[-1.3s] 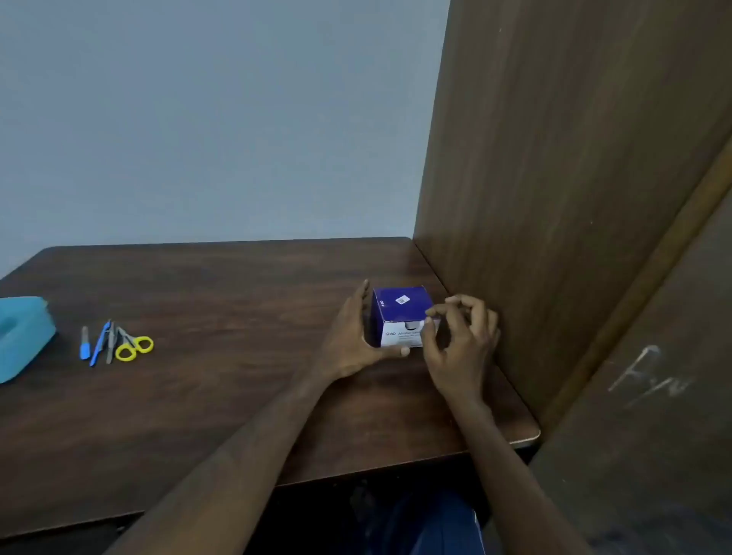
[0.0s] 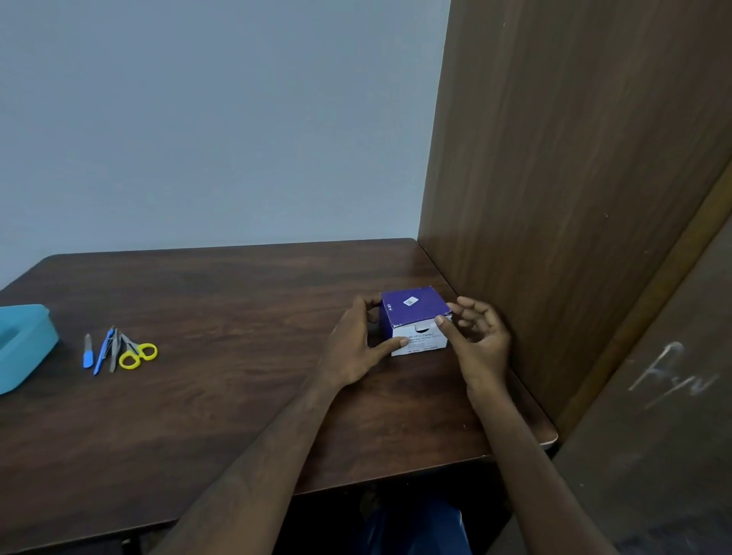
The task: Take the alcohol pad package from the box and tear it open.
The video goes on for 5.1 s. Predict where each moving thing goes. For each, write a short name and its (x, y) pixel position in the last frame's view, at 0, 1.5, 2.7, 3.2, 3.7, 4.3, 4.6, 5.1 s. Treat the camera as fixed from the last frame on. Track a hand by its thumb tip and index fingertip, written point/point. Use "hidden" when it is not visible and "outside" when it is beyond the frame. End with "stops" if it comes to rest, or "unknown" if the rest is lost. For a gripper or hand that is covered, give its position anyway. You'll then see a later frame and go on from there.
white alcohol pad packet: hidden (417, 285) (467, 303) (453, 296) (455, 302) (452, 295) (345, 324) (268, 295)
left hand: (406, 340)/(380, 302) (410, 343)/(378, 287) (407, 343)/(379, 284) (407, 342)/(380, 285) (407, 342)/(376, 285) (388, 316)/(358, 276) (294, 313)/(293, 299) (264, 296)/(263, 307)
right hand: (436, 319)/(458, 301) (424, 287)/(427, 293) (468, 311)/(481, 312) (444, 310)/(450, 301) (430, 318)/(437, 313) (462, 303)/(463, 289) (351, 330)/(362, 305) (278, 295)/(278, 291)

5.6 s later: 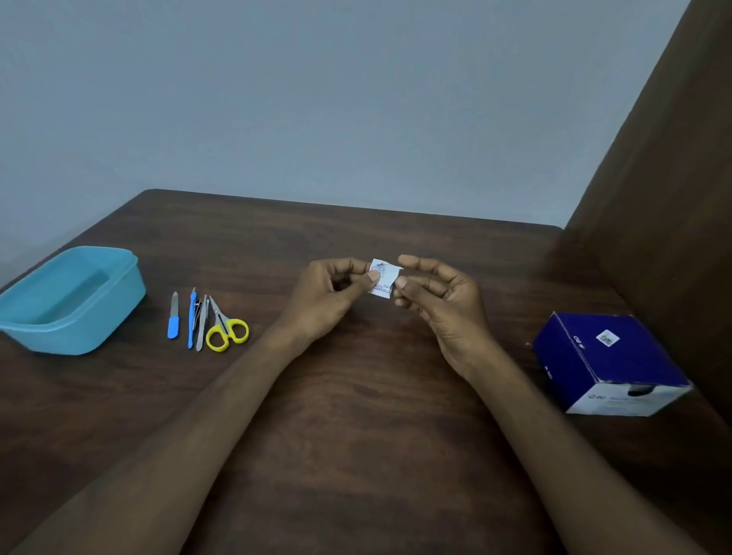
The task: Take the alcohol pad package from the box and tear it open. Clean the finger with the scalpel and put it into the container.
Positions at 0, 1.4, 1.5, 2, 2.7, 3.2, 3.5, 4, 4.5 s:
white alcohol pad packet: (384, 278) (387, 280) (391, 283) (380, 283) (438, 307) (435, 302) (435, 302) (448, 301) (448, 301)
small white alcohol pad: hidden hidden hidden (436, 267) (447, 283) (449, 288) (433, 280) (364, 330) (366, 340)
blue-handled metal nail file (scalpel): (174, 316) (174, 316) (174, 316) (174, 316) (174, 316) (174, 316) (174, 316) (174, 316) (159, 326)
left hand: (373, 274)/(380, 276) (379, 281)/(376, 287) (382, 282)/(378, 288) (372, 279)/(357, 255) (434, 299)/(427, 289) (427, 295)/(421, 285) (378, 306)/(380, 299) (171, 332)/(169, 330) (164, 328)/(155, 340)
right hand: (398, 283)/(402, 264) (400, 286)/(399, 286) (396, 284)/(398, 292) (429, 270)/(434, 265) (452, 279)/(447, 280) (455, 282)/(451, 286) (440, 280)/(435, 277) (368, 328)/(364, 326) (369, 336)/(365, 336)

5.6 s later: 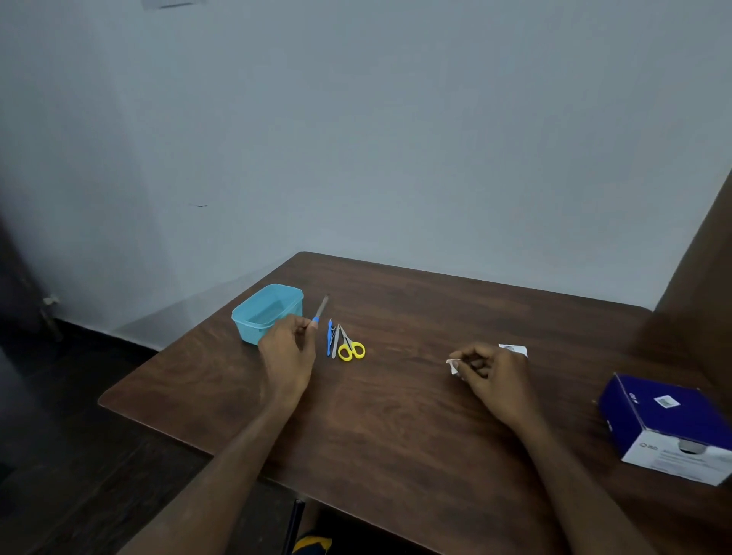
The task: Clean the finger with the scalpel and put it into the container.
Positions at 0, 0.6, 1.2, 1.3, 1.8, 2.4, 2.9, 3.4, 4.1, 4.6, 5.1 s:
small white alcohol pad: (453, 366) (454, 334) (446, 312) (446, 315) (455, 315) (464, 313) (467, 309) (456, 311) (455, 314) (464, 318) (467, 307)
blue-handled metal nail file (scalpel): (318, 315) (424, 308) (453, 309) (452, 311) (459, 312) (452, 313) (448, 310) (456, 314) (454, 320) stops
left hand: (310, 325)/(310, 329) (414, 319)/(416, 316) (438, 326)/(438, 324) (438, 328)/(438, 327) (453, 329)/(446, 337) (452, 324)/(441, 334) (445, 320)/(438, 330) (451, 326)/(442, 335) stops
right hand: (455, 365)/(452, 361) (457, 333)/(462, 330) (448, 312)/(458, 311) (446, 313)/(459, 307) (459, 314)/(461, 314) (468, 311)/(471, 312) (467, 308)/(472, 311) (458, 311)/(464, 314) (456, 314)/(462, 317) (465, 313)/(470, 318) (467, 309)/(469, 310)

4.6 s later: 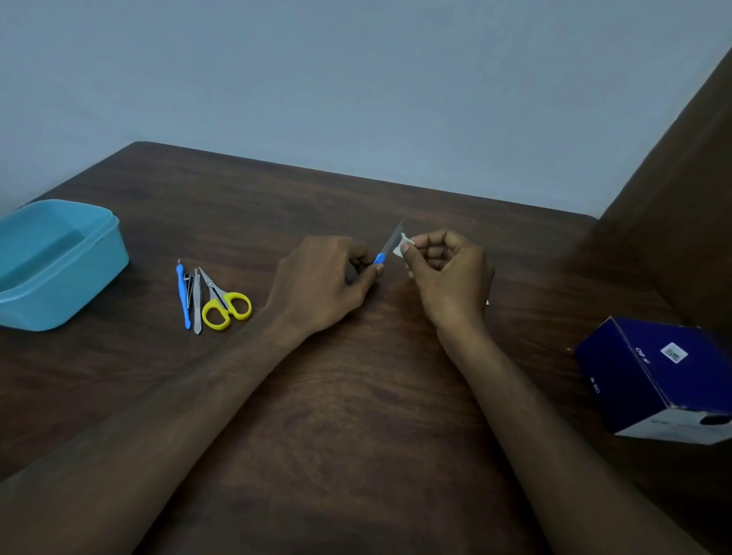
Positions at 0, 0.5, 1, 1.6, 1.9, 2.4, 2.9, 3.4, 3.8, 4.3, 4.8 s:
small white alcohol pad: (403, 246) (408, 229) (408, 239) (412, 223) (421, 227) (406, 220) (433, 219) (395, 241) (385, 250) (405, 239) (416, 230)
left hand: (378, 259)/(363, 268) (380, 261)/(366, 268) (381, 262)/(365, 270) (382, 262)/(366, 270) (379, 258)/(368, 267) (377, 257)/(379, 252) (381, 257)/(379, 259) (380, 256)/(377, 263) stops
right hand: (403, 239)/(411, 246) (408, 232)/(410, 234) (408, 240)/(409, 242) (424, 234)/(420, 223) (427, 230)/(427, 230) (407, 228)/(417, 230) (436, 223)/(439, 224) (406, 252)/(401, 246) (398, 264)/(390, 257) (417, 251)/(411, 243) (428, 240)/(422, 233)

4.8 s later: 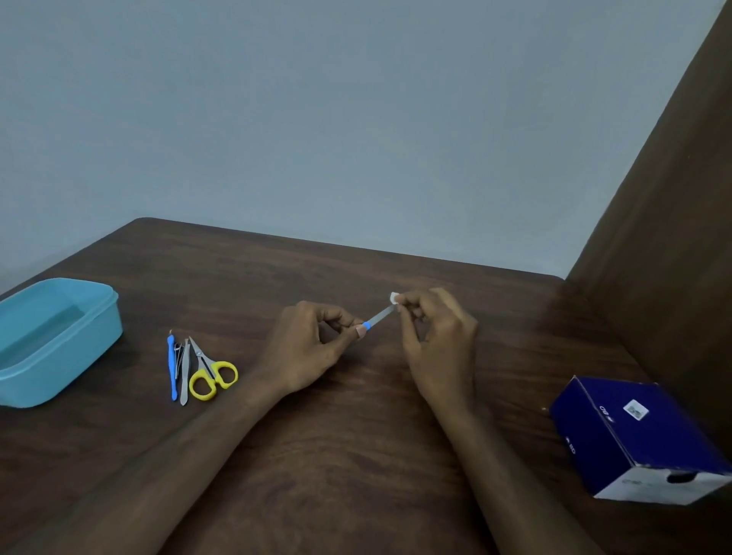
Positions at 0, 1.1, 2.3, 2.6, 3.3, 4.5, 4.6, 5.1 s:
small white alcohol pad: (395, 299) (410, 297) (395, 311) (388, 313) (376, 317) (375, 319) (374, 318) (360, 322)
blue-handled metal nail file (scalpel): (376, 318) (376, 319) (388, 321) (381, 316) (372, 323) (352, 309) stops
left hand: (363, 326)/(359, 334) (361, 326)/(359, 332) (371, 337)/(372, 342) (363, 333)/(366, 336) (360, 327)/(355, 323) (355, 299)/(354, 307) (354, 300)/(352, 313) (355, 302)/(351, 316)
right hand: (405, 307)/(400, 301) (417, 304)/(417, 291) (402, 318)/(407, 307) (396, 313)/(403, 301) (391, 316)/(384, 311) (364, 319)/(366, 320) stops

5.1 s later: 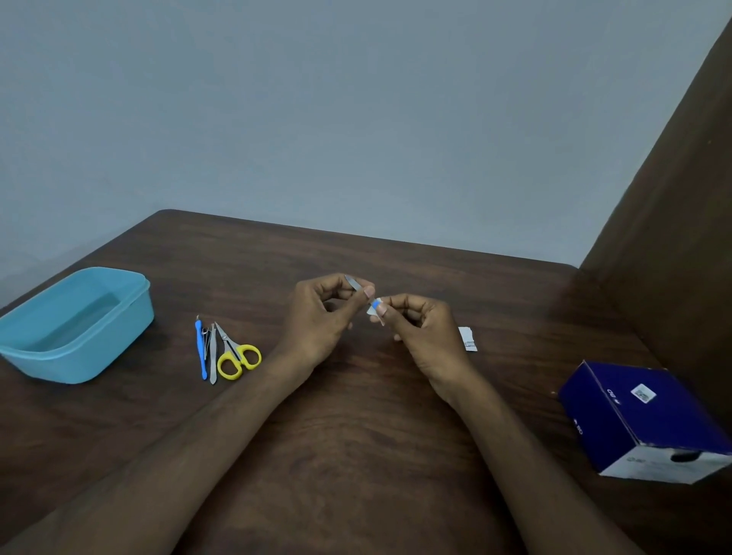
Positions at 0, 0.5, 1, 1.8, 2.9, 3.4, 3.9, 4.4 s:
small white alcohol pad: (374, 309) (421, 286) (410, 292) (394, 294) (402, 294) (396, 288) stops
blue-handled metal nail file (scalpel): (367, 295) (383, 305) (386, 304) (391, 307) (386, 293) (386, 298) (382, 294) (388, 300)
left hand: (370, 289)/(366, 303) (378, 305)/(377, 298) (378, 303)/(381, 298) (382, 313)/(384, 309) (380, 299)/(380, 298) (376, 306)/(367, 309) (374, 303)/(366, 306) (384, 307)/(381, 316)
right hand: (379, 305)/(375, 307) (423, 283)/(424, 284) (408, 293)/(410, 282) (393, 294)/(408, 285) (402, 290)/(400, 294) (398, 300)/(389, 285) (403, 300)/(392, 284) (399, 290)/(395, 285)

